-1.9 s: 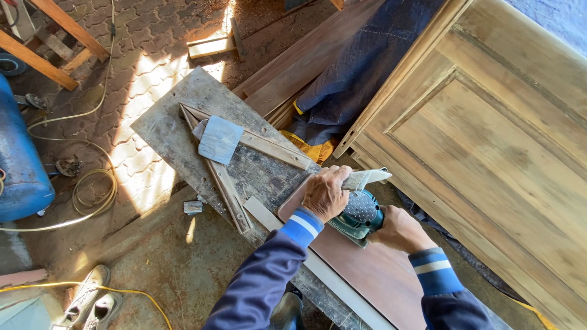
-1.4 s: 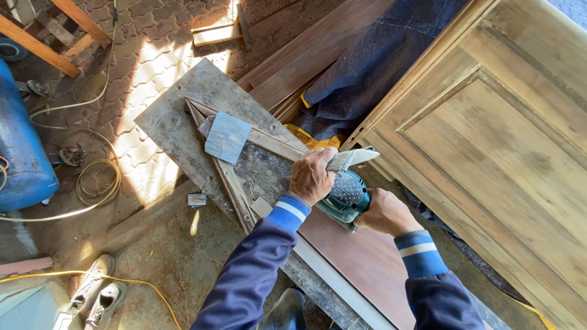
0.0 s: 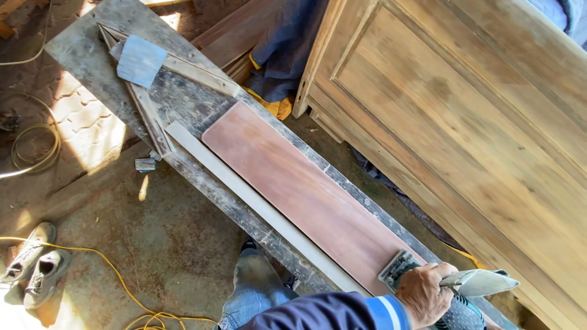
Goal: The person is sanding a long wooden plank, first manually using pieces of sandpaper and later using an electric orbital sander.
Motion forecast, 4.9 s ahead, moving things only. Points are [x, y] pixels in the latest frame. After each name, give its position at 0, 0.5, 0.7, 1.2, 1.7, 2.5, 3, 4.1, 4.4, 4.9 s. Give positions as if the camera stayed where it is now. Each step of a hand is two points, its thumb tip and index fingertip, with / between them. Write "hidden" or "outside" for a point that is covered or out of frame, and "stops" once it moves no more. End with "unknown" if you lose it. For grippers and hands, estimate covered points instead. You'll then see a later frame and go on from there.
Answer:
teal electric orbital sander: [449, 310] [457, 304] [446, 295] [416, 275] [382, 239] [325, 189] [283, 158] [212, 125] [247, 174] outside
folded pale sandpaper piece: [481, 282] [487, 295] [479, 287] [442, 260] [398, 217] [332, 163] [287, 131] [203, 86] [229, 130] [467, 294]
left hand: [454, 282]/[453, 272] [468, 287]/[465, 279] [460, 284]/[458, 271] [418, 258]/[425, 243] [382, 215]/[389, 202] [319, 161]/[325, 151] [280, 126]/[281, 121] [187, 90]/[189, 89] [220, 133]/[213, 128] [458, 292]/[458, 287]

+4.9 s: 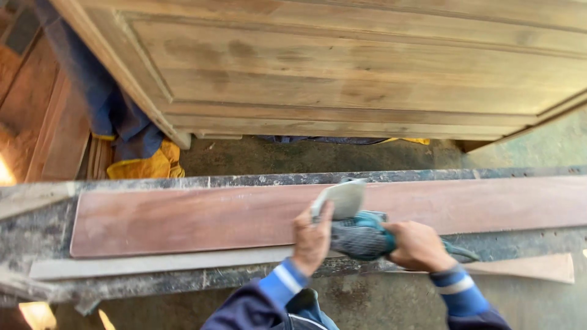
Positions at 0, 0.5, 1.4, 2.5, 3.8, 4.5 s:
teal electric orbital sander: [358, 237] [404, 227] [352, 232] [234, 230] [65, 232] [98, 234]
folded pale sandpaper piece: [338, 200] [402, 191] [354, 204] [224, 194] [54, 189] [92, 191]
left hand: [328, 204]/[333, 198] [388, 200]/[386, 196] [337, 211]/[336, 204] [211, 209]/[208, 193] [34, 206]/[32, 191] [72, 204]/[75, 196]
right hand: [390, 250]/[377, 231] [422, 243]/[427, 229] [370, 245]/[377, 231] [259, 248]/[264, 229] [94, 245]/[102, 229] [114, 253]/[124, 233]

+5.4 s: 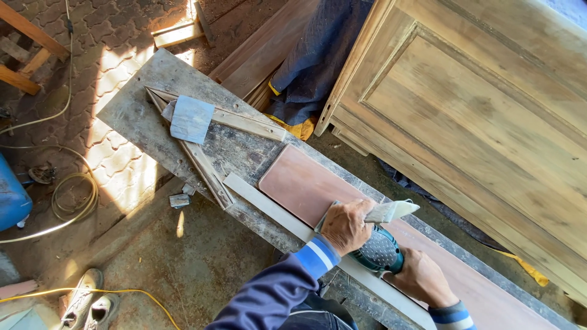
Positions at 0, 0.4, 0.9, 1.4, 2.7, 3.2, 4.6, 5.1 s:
teal electric orbital sander: [375, 248] [329, 211] [291, 169] [363, 201] [304, 150] [333, 168] [519, 297] [486, 277]
folded pale sandpaper piece: [391, 211] [343, 172] [299, 126] [380, 156] [312, 104] [349, 130] [553, 268] [513, 244]
left hand: [369, 216]/[371, 204] [320, 174]/[323, 169] [280, 134]/[282, 128] [359, 159]/[359, 155] [296, 113]/[295, 105] [330, 135]/[328, 129] [526, 268]/[525, 260] [491, 247]/[486, 238]
right hand: [384, 275]/[389, 258] [344, 237]/[348, 222] [305, 193]/[309, 179] [372, 227]/[377, 216] [316, 177]/[324, 165] [343, 195]/[349, 182] [523, 325]/[529, 312] [494, 305]/[500, 292]

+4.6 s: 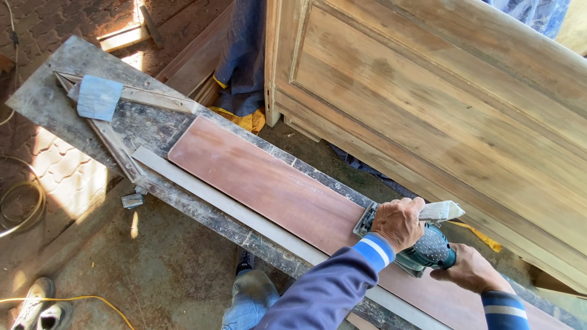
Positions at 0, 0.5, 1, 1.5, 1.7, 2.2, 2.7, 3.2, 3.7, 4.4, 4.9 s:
teal electric orbital sander: [422, 247] [387, 229] [330, 200] [272, 166] [251, 151] [216, 126] [196, 124] [221, 151] [285, 199] [263, 189] [195, 159]
folded pale sandpaper piece: [439, 212] [400, 192] [338, 159] [278, 126] [257, 112] [220, 86] [198, 87] [227, 111] [289, 156] [267, 147] [198, 117]
left hand: [419, 216]/[417, 208] [384, 198]/[378, 190] [325, 166]/[318, 158] [264, 130]/[259, 124] [243, 117]/[238, 111] [206, 91]/[202, 86] [184, 93]/[182, 86] [210, 118]/[207, 113] [276, 163]/[268, 156] [252, 153]/[247, 146] [185, 124]/[181, 120]
right hand: [432, 275]/[439, 264] [400, 257]/[408, 246] [344, 224]/[351, 212] [288, 192]/[297, 177] [263, 178]/[275, 165] [229, 151]/[241, 140] [212, 150]/[223, 139] [233, 175]/[244, 165] [298, 226]/[309, 215] [276, 216]/[289, 205] [207, 184]/[223, 171]

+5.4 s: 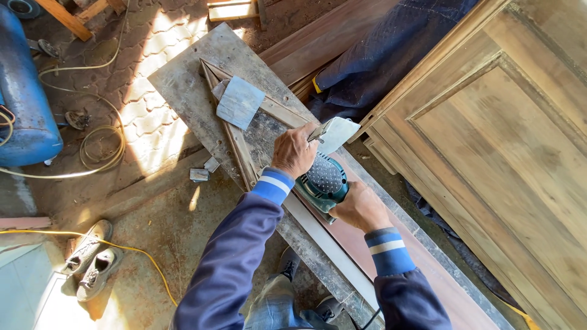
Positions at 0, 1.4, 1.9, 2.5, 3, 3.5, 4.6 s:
teal electric orbital sander: [322, 182] outside outside [451, 318] [382, 263] [331, 213] [350, 229]
folded pale sandpaper piece: [334, 134] [517, 326] outside [487, 296] [407, 233] [353, 181] [373, 193]
left hand: [317, 139]/[316, 133] [489, 319]/[489, 313] outside [466, 285]/[463, 279] [379, 231]/[387, 218] [327, 180]/[334, 168] [349, 192]/[352, 184]
right hand: [332, 212]/[336, 198] outside outside outside [387, 295]/[395, 279] [340, 244]/[346, 228] [354, 258]/[362, 247]

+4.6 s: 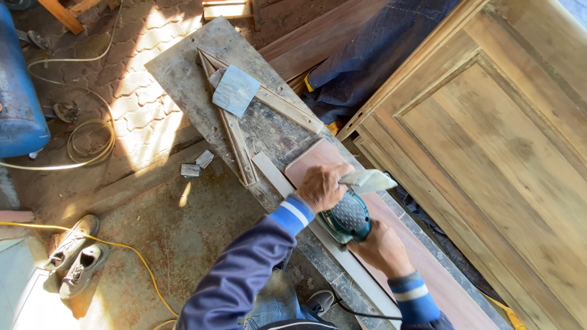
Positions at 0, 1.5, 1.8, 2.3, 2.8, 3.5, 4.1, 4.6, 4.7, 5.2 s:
teal electric orbital sander: [346, 215] [328, 169] [333, 167] [402, 233] [446, 256] [389, 196] [355, 154] [338, 144] [335, 147] [380, 176]
folded pale sandpaper piece: [369, 181] [353, 138] [358, 134] [433, 202] [487, 229] [421, 164] [382, 119] [361, 110] [358, 112] [413, 143]
left hand: [345, 180]/[349, 172] [334, 137]/[332, 131] [338, 134]/[337, 126] [414, 200]/[411, 191] [465, 228]/[461, 218] [402, 164]/[399, 155] [362, 119]/[360, 110] [341, 109]/[341, 101] [338, 110]/[339, 103] [393, 144]/[392, 133]
right hand: [350, 243]/[357, 233] [335, 197]/[342, 185] [339, 193]/[346, 179] [402, 258]/[412, 244] [446, 286]/[454, 277] [393, 225]/[402, 217] [360, 181]/[372, 175] [343, 173]/[356, 167] [341, 175]/[352, 166] [383, 204]/[393, 200]

